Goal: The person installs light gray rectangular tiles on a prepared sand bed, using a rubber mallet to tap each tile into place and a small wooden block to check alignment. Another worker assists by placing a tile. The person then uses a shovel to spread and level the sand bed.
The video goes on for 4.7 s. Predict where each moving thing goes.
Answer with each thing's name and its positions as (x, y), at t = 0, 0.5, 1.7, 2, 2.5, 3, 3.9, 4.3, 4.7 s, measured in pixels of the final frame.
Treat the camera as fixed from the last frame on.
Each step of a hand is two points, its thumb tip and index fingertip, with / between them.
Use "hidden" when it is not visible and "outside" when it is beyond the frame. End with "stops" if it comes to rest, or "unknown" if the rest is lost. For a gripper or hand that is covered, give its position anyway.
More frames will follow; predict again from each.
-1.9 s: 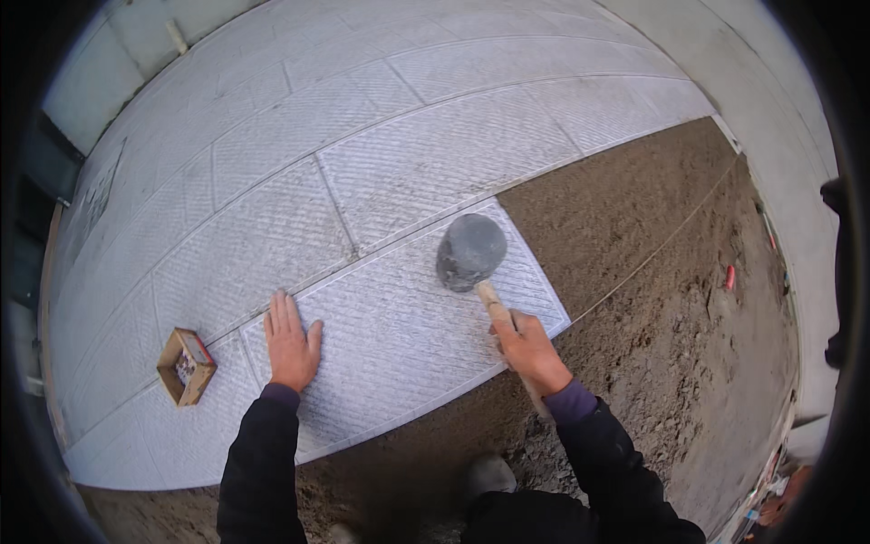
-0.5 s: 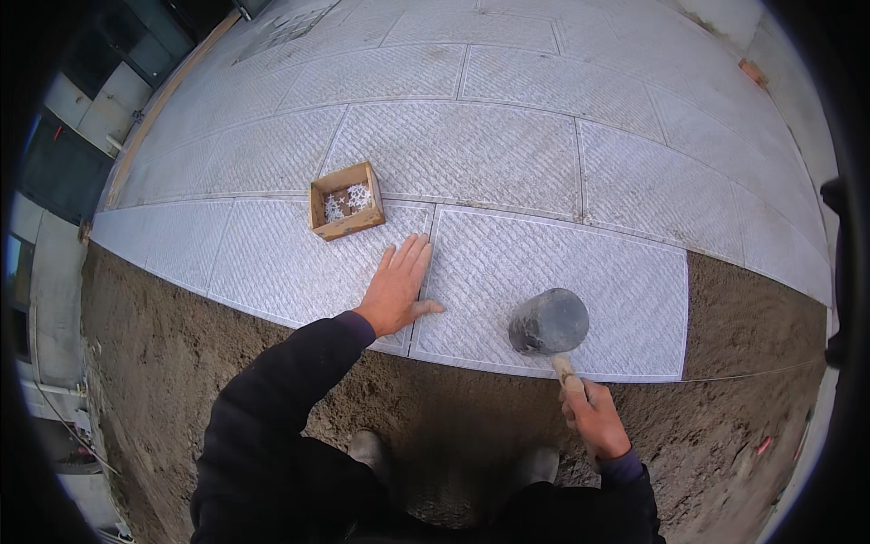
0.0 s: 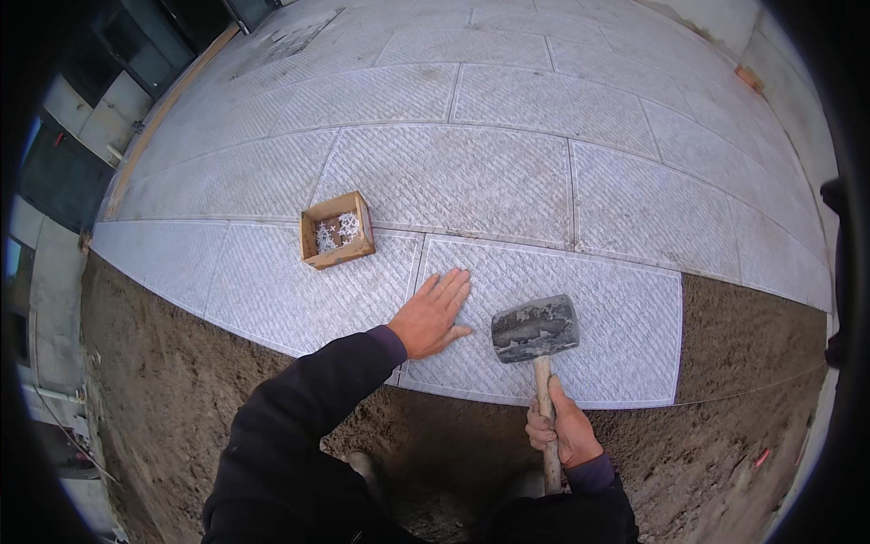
rubber mallet with wooden handle: (541, 364) (663, 371) (757, 331) (617, 319) (582, 305) (564, 367) (531, 304) (540, 315) (540, 315)
small wooden box of tile spacers: (337, 230) (337, 230) (337, 230) (337, 230) (337, 230) (337, 230) (337, 230) (336, 226) (389, 220)
left hand: (467, 331)/(466, 284) (485, 283)/(483, 240) (473, 276)/(472, 237) (486, 278)/(480, 238) (493, 280)/(486, 238) unknown
right hand: (560, 375)/(538, 406) (649, 375)/(643, 401) (748, 321)/(740, 339) (610, 315)/(605, 331) (574, 314)/(575, 332) (559, 397)/(564, 409) (537, 322)/(557, 313) (554, 419)/(575, 389) outside

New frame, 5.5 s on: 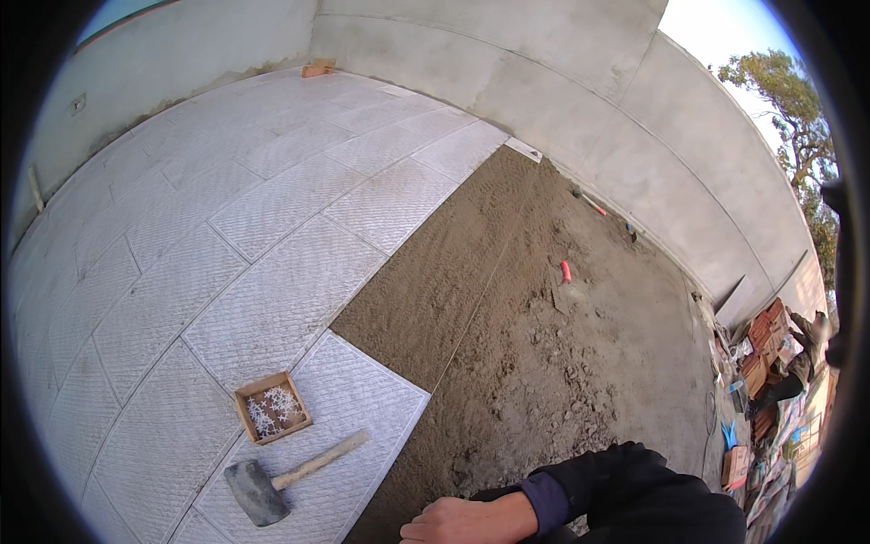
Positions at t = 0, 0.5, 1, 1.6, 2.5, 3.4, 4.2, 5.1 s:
left hand: outside outside outside (732, 459)/(708, 462) unknown

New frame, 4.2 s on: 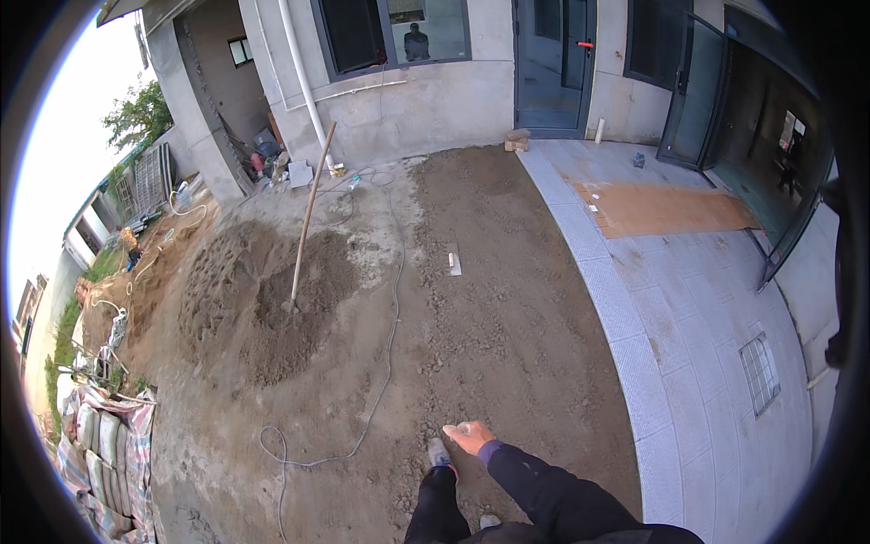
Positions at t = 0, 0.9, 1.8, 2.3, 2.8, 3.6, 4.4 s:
long-handled shovel: (306, 222) (306, 222) (306, 205) (323, 219) (355, 251) (329, 209) (391, 203)
left hand: (409, 526)/(406, 528) (345, 391)/(340, 399) (304, 208)/(306, 217) (347, 146)/(348, 150) (430, 135)/(438, 140) (464, 137)/(470, 144) (462, 123)/(467, 125)
right hand: (449, 430)/(459, 439) (444, 270)/(447, 277) (307, 148)/(307, 149) (340, 176)/(334, 178) (369, 246)/(374, 245) (363, 184)/(366, 181) (422, 190)/(425, 185)

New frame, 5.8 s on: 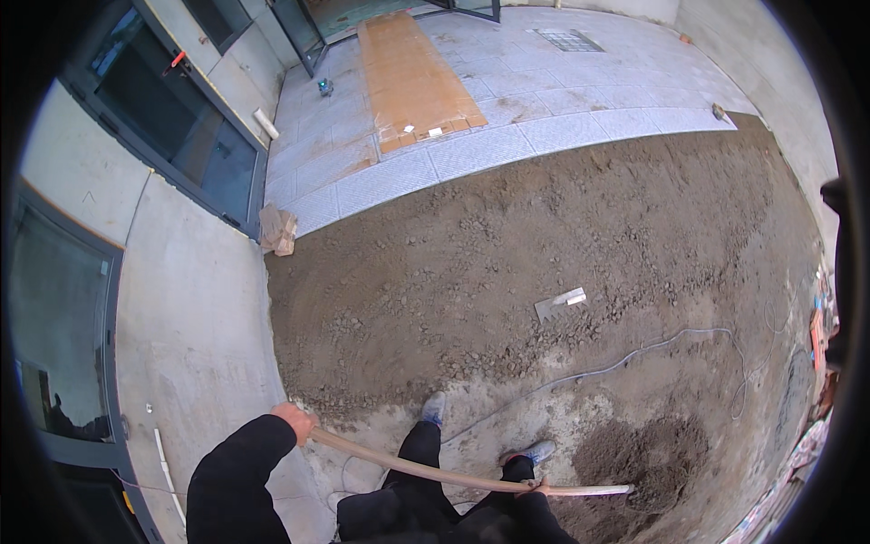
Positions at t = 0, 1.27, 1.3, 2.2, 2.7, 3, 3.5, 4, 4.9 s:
long-handled shovel: (500, 486) (377, 329) (382, 329) (546, 478) (593, 495) (593, 502) (524, 517) (469, 491) (301, 398)
left hand: (304, 431)/(302, 426) (320, 498)/(316, 494) (316, 493)/(311, 489) (396, 443)/(400, 429) (416, 494)/(416, 482) (357, 516)/(357, 506) outside outside outside
right hand: (550, 477)/(539, 484) (342, 402)/(350, 409) (343, 401)/(351, 410) (521, 455)/(508, 459) (575, 479)/(568, 485) (569, 491)/(563, 496) (551, 490)/(543, 499) (455, 489)/(459, 499) (308, 459)/(318, 467)

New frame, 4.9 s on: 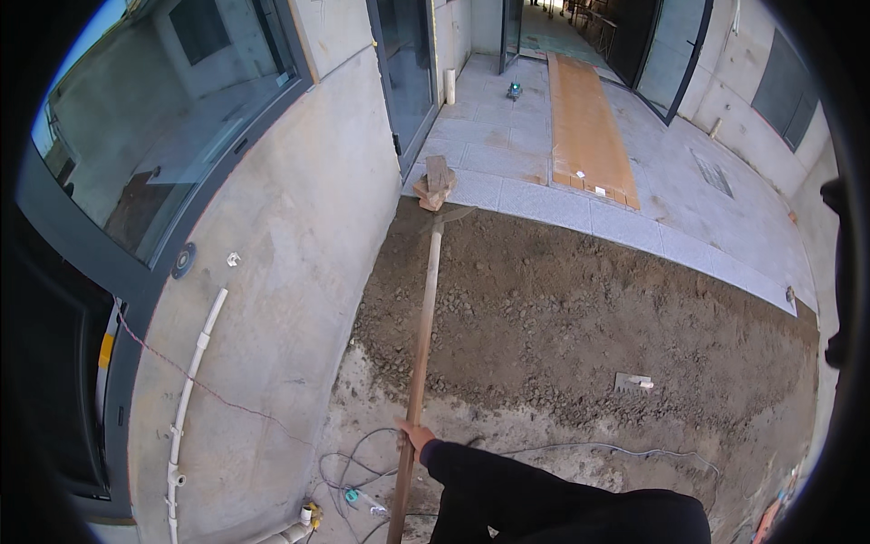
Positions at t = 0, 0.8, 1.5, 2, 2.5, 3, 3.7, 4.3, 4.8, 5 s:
long-handled shovel: (421, 351) (542, 484) (604, 537) (572, 525) (564, 428) (571, 330) (585, 436) outside outside (574, 529)
left hand: outside (368, 437)/(366, 426) (517, 511)/(515, 505) (394, 474)/(388, 465) (253, 453)/(250, 442) (386, 531)/(381, 527) (501, 254)/(496, 245) (648, 448)/(649, 437) (565, 425)/(562, 414) (529, 398)/(525, 392)
right hand: (397, 417)/(401, 430) (488, 455)/(478, 458) (591, 526)/(584, 530) (567, 516)/(561, 520) (534, 421)/(530, 431) (544, 339)/(543, 351) (542, 402)/(531, 407) (598, 535)/(591, 535) (576, 531)/(571, 533) (568, 526)/(562, 527)

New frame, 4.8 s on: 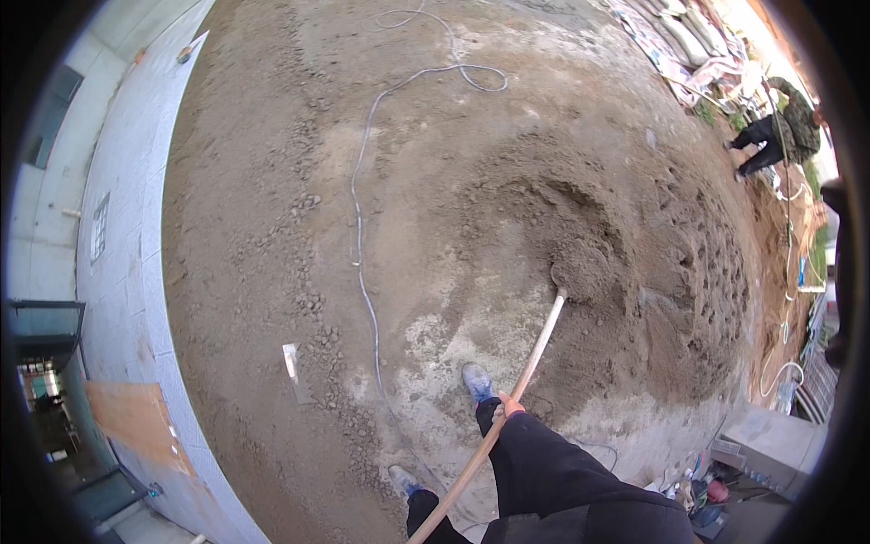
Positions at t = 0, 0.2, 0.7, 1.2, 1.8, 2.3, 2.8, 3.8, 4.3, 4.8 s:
long-handled shovel: (518, 392) (492, 437) (411, 512) (302, 510) (268, 478) (292, 349) (402, 376) (490, 488) (550, 462) (472, 514)
right hand: (501, 390)/(503, 401) (495, 407)/(496, 422) (414, 472)/(422, 481) (315, 529)/(329, 531) (309, 538)/(323, 537) (274, 469)/(290, 474) (363, 485)/(371, 488) (462, 479)/(461, 485) (520, 467)/(524, 478) (468, 489)/(474, 492)

